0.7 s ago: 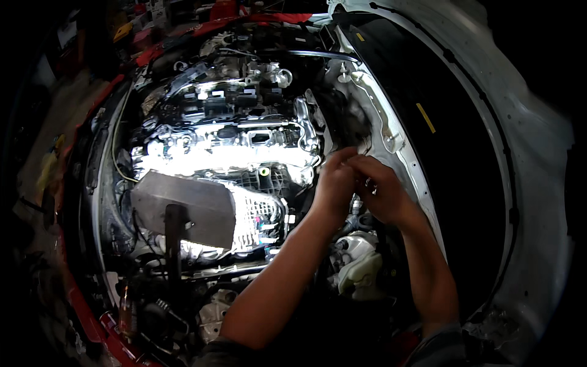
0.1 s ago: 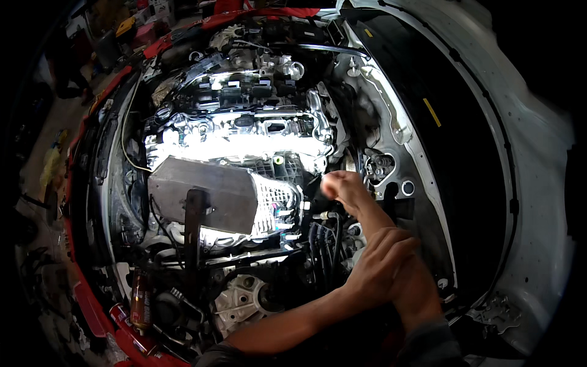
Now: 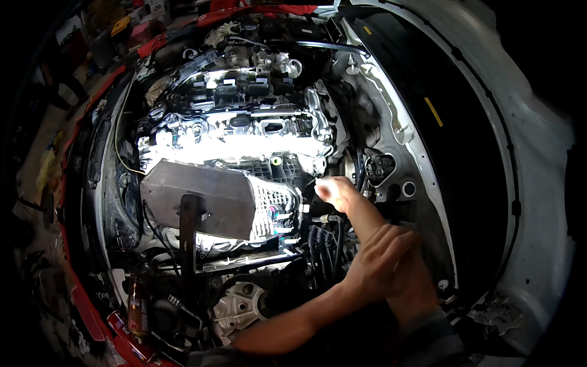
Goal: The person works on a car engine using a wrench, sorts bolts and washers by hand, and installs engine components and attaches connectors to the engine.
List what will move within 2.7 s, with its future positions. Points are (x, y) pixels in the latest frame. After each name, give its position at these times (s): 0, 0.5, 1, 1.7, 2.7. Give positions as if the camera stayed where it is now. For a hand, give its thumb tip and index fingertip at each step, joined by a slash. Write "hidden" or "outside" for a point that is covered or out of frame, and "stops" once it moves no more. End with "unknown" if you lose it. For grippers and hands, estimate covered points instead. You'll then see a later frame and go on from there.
left hand: (409, 251)/(415, 235) (384, 224)/(385, 213) stops

